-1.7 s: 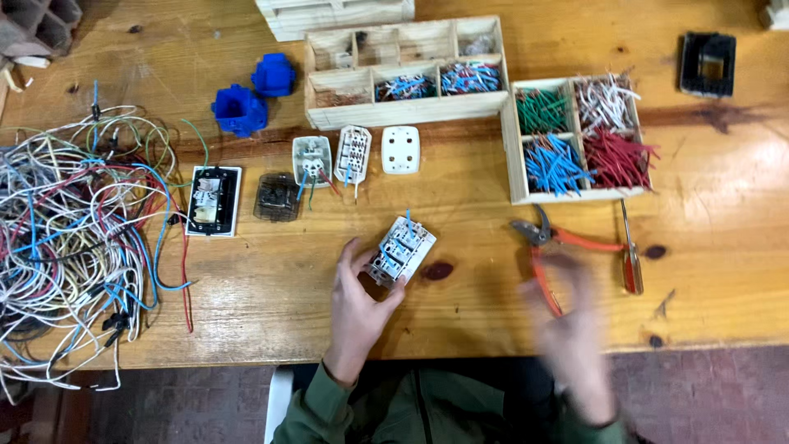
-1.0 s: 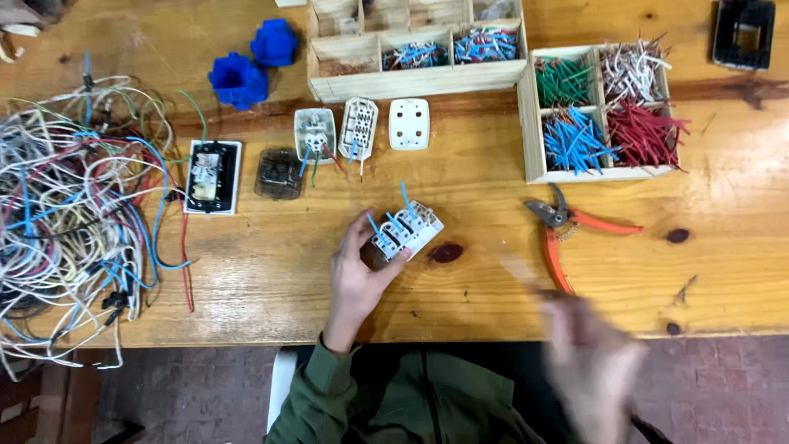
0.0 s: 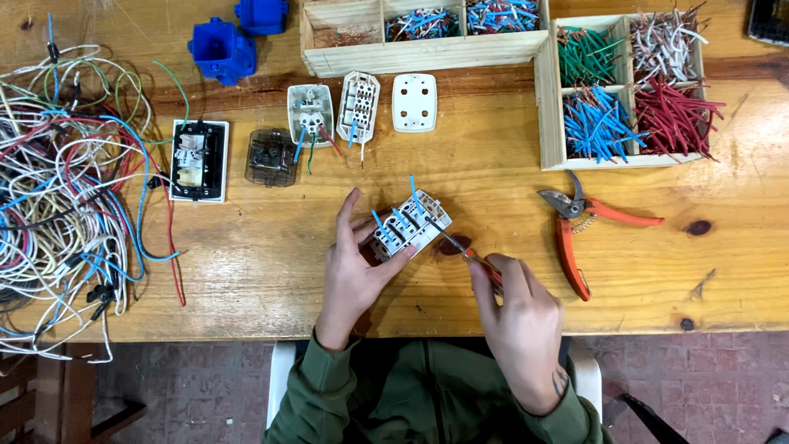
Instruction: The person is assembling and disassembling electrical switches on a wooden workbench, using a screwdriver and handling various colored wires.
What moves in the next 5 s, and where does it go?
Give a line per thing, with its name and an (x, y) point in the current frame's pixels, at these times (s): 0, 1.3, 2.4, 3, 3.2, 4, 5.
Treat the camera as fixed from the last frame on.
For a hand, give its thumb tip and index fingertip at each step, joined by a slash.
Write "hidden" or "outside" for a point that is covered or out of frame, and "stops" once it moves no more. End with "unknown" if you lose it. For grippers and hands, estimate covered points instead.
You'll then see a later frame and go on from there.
orange-handled screwdriver: (472, 255) (469, 253) (468, 252) (467, 252) (468, 251) (465, 261) (456, 271)
right hand: (475, 267)/(492, 268) (477, 274)/(487, 254) (477, 274)/(494, 252) (486, 275)/(490, 255) (479, 273)/(491, 259) (464, 280)/(489, 251) (456, 282)/(469, 274)

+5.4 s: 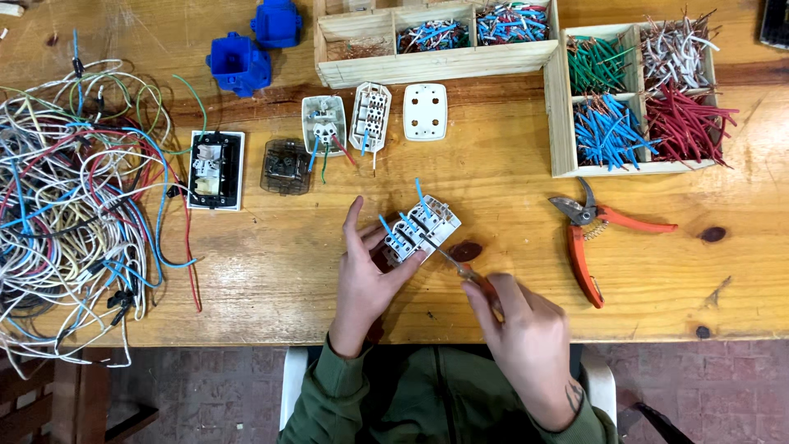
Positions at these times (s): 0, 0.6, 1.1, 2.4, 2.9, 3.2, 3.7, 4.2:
orange-handled screwdriver: (465, 270) (468, 265) (466, 267) (453, 284) (456, 283) (456, 284) (456, 276) (453, 274)
short blue wire: (420, 194) (420, 193) (419, 192) (421, 193) (429, 202) (412, 190) (408, 188) (405, 186)
left hand: (422, 256)/(361, 198) (422, 256)/(358, 198) (423, 256)/(359, 198) (421, 257)/(360, 200) (416, 264)/(375, 204) (416, 263)/(373, 205) (416, 261)/(365, 200) (414, 258)/(363, 199)
right hand: (472, 286)/(495, 299) (480, 286)/(496, 272) (467, 298)/(504, 268) (459, 303)/(478, 288) (466, 302)/(476, 287) (465, 302)/(483, 298) (474, 296)/(484, 283) (481, 303)/(477, 277)

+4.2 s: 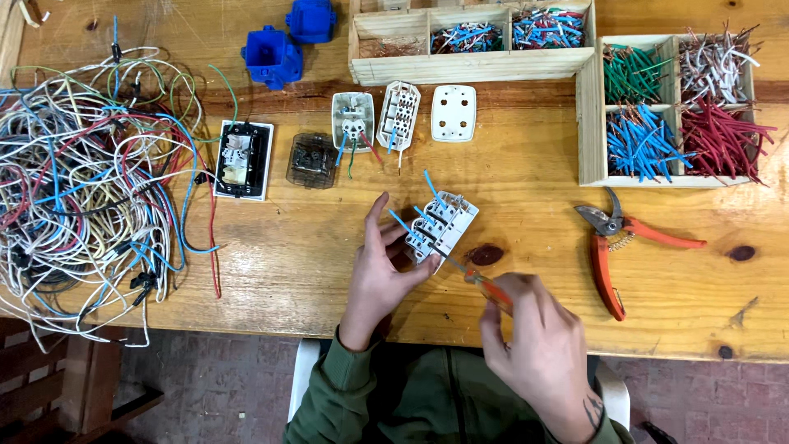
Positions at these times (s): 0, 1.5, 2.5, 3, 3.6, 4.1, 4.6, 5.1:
white triple switch module: (441, 228) (453, 234) (460, 242) (458, 241) (460, 246) (463, 238) (469, 245) (459, 254)
orange-handled screwdriver: (475, 276) (523, 300) (515, 275) (511, 261) (677, 137) (490, 282) (618, 232) (684, 165)
short blue wire: (430, 186) (470, 206) hidden hidden hidden hidden hidden hidden
short blue wire: (422, 215) (451, 227) (466, 231) (474, 234) hidden hidden hidden hidden
short blue wire: (401, 222) (428, 232) hidden hidden hidden (453, 250) (591, 189) hidden
left hand: (436, 258)/(387, 196) (448, 268)/(398, 201) (446, 276)/(400, 210) (456, 283)/(418, 210) (447, 270)/(416, 212) (457, 282)/(425, 212) (465, 283)/(426, 212) (454, 286)/(408, 218)
right hand: (501, 307)/(500, 281) (489, 285)/(517, 277) (609, 158)/(633, 147) (481, 239)/(482, 230) (652, 138)/(674, 158) (451, 266)/(454, 250) (573, 211)/(576, 211) (651, 153)/(677, 165)

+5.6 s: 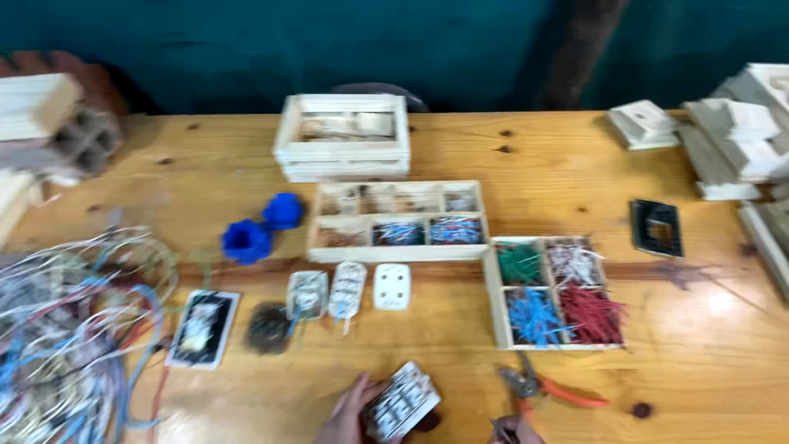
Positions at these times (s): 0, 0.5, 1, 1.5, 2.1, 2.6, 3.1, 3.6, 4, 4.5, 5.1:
orange-handled screwdriver: (505, 433) outside outside outside outside outside outside outside outside (436, 439) (436, 435)
left hand: (355, 379)/(373, 386) (390, 443)/(354, 372) outside/(354, 378) outside/(355, 373) outside/(350, 371) outside/(348, 370) stops
right hand: (502, 411)/(502, 439) outside outside outside outside outside outside outside outside outside outside/(451, 442)

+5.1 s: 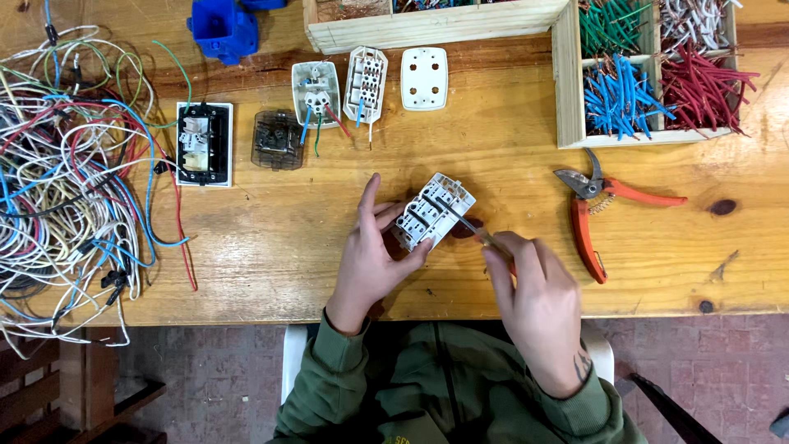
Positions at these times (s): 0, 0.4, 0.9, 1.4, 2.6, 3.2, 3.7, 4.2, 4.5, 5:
white triple switch module: (435, 212) (436, 211) (434, 211) (435, 210) (432, 210) (432, 209) (432, 210) (440, 220) (439, 225) (438, 229)
orange-handled screwdriver: (485, 236) (485, 238) (484, 261) (459, 270) (454, 258) (454, 258) (451, 254) (501, 264) (460, 237) (460, 238)
left hand: (430, 244)/(375, 177) (432, 244)/(375, 177) (433, 242)/(372, 177) (431, 247)/(374, 177) (426, 241)/(368, 174) (425, 242)/(369, 174) (427, 242)/(370, 175) (436, 251)/(395, 186) (437, 257)/(405, 183) (436, 266)/(411, 188)
right hand: (492, 251)/(501, 242) (504, 250)/(498, 231) (486, 267)/(502, 255) (465, 278)/(479, 290) (471, 276)/(473, 259) (477, 279)/(470, 257) (463, 275)/(462, 257) (495, 277)/(509, 262) (458, 230)/(448, 215) (452, 228)/(443, 225)

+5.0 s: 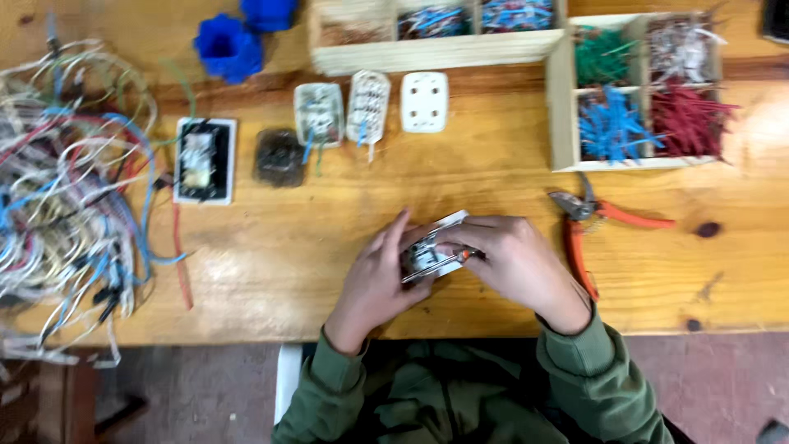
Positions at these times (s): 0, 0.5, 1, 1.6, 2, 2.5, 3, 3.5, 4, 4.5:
white triple switch module: (436, 248) (444, 256) (396, 286) (442, 243) (441, 244) (435, 254) (436, 251) (449, 288) (475, 195) (480, 112)
orange-handled screwdriver: (459, 258) outside (754, 33) (507, 235) (485, 239) outside (774, 68) (542, 275) (538, 228) (525, 152)
short white jumper wire: hidden hidden hidden hidden (449, 240) (742, 45) hidden hidden hidden hidden
left hand: (434, 284)/(410, 208) (433, 282)/(417, 227) (357, 288)/(375, 279) (440, 270)/(413, 207) (445, 275)/(418, 209) (444, 276)/(424, 222) (430, 276)/(414, 228) (440, 312)/(447, 262) (465, 232)/(415, 168) (489, 201)/(459, 152)
right hand: (451, 248)/(442, 245) (759, 38)/(756, 39) (706, 43)/(717, 69) (476, 240)/(467, 222) (458, 242)/(450, 235) (749, 53)/(750, 53) (726, 68)/(719, 51) (496, 287)/(490, 283) (481, 236)/(476, 234) (488, 149)/(483, 158)

